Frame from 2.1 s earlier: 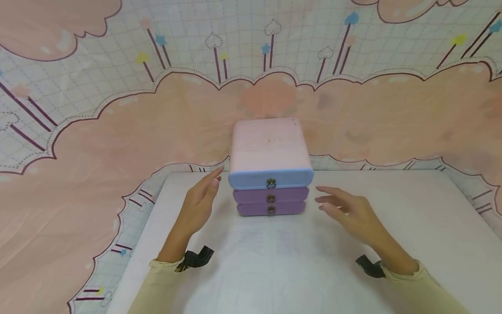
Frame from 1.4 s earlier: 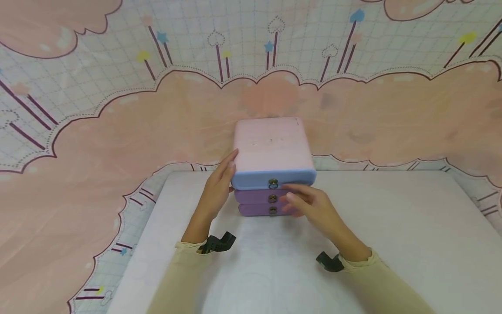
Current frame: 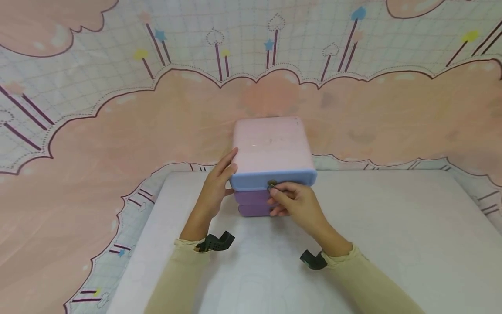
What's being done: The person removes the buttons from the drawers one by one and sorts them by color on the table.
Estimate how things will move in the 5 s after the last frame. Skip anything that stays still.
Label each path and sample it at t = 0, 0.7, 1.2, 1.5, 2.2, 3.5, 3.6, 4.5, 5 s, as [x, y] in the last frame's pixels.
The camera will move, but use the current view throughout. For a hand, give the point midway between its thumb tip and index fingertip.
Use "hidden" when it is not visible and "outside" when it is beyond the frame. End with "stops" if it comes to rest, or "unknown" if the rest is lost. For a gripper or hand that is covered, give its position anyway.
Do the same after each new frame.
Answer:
blue drawer: [273, 180] [273, 181] [273, 183] [274, 185] [274, 188] [275, 195] [275, 194] [274, 198] [274, 200]
right hand: [265, 193] [266, 194] [267, 198] [268, 201] [267, 207] [267, 221] [267, 222] [267, 231] [268, 233]

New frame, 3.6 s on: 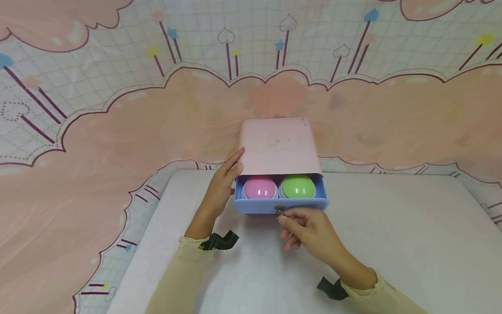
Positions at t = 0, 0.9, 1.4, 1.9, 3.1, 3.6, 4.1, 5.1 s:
right hand: [272, 222] [272, 230] [273, 233] [280, 234] [298, 194] [293, 198] [292, 196] [295, 193]

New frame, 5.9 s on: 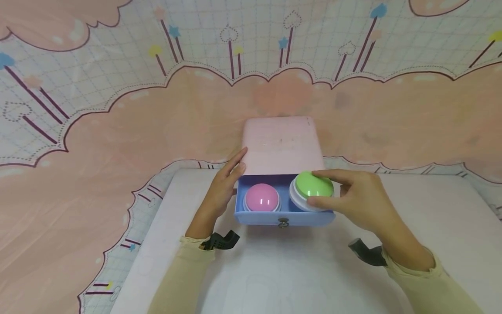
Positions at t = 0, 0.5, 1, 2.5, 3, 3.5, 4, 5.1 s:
green dome button: [311, 190] [325, 191] [330, 189] [355, 187] [350, 192] [348, 198] [343, 203] [341, 211]
right hand: [306, 188] [318, 189] [326, 185] [349, 185] [346, 191] [342, 196] [335, 200] [332, 208]

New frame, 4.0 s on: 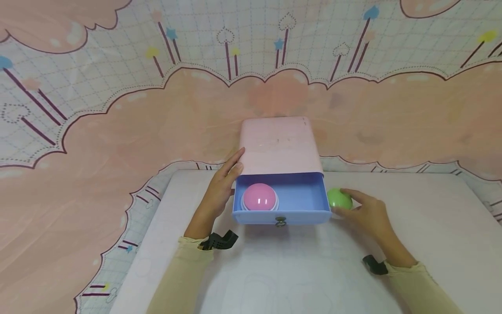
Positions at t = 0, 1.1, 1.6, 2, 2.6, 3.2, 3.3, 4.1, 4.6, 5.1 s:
right hand: [332, 199] [329, 207] [329, 208] [328, 208] [331, 200] [328, 185] [325, 182] [274, 186] [255, 189] [248, 191]

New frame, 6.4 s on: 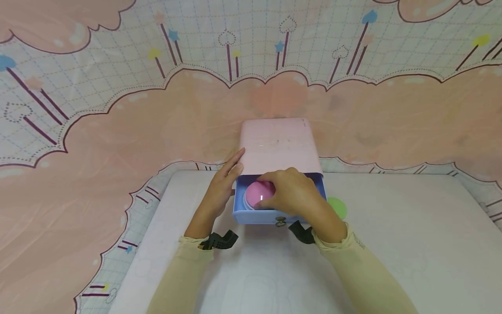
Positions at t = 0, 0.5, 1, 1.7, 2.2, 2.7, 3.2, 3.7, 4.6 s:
pink dome button: [260, 196] [260, 196] [261, 196] [276, 194] [282, 194] [287, 191] [296, 190] [305, 189] [326, 188]
right hand: [250, 195] [251, 195] [252, 195] [266, 192] [273, 191] [277, 187] [287, 186] [296, 185] [318, 184]

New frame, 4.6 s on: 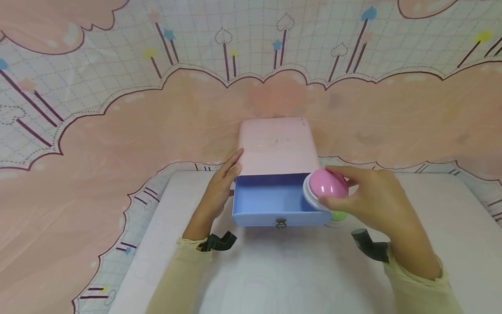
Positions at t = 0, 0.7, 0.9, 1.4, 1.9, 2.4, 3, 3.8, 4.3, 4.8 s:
pink dome button: [325, 188] [339, 191] [343, 191] [351, 194] [355, 203] [354, 214] [351, 227] [345, 238] [345, 241] [345, 242]
right hand: [317, 184] [332, 186] [335, 185] [343, 189] [348, 199] [350, 210] [344, 225] [339, 236] [337, 239] [337, 240]

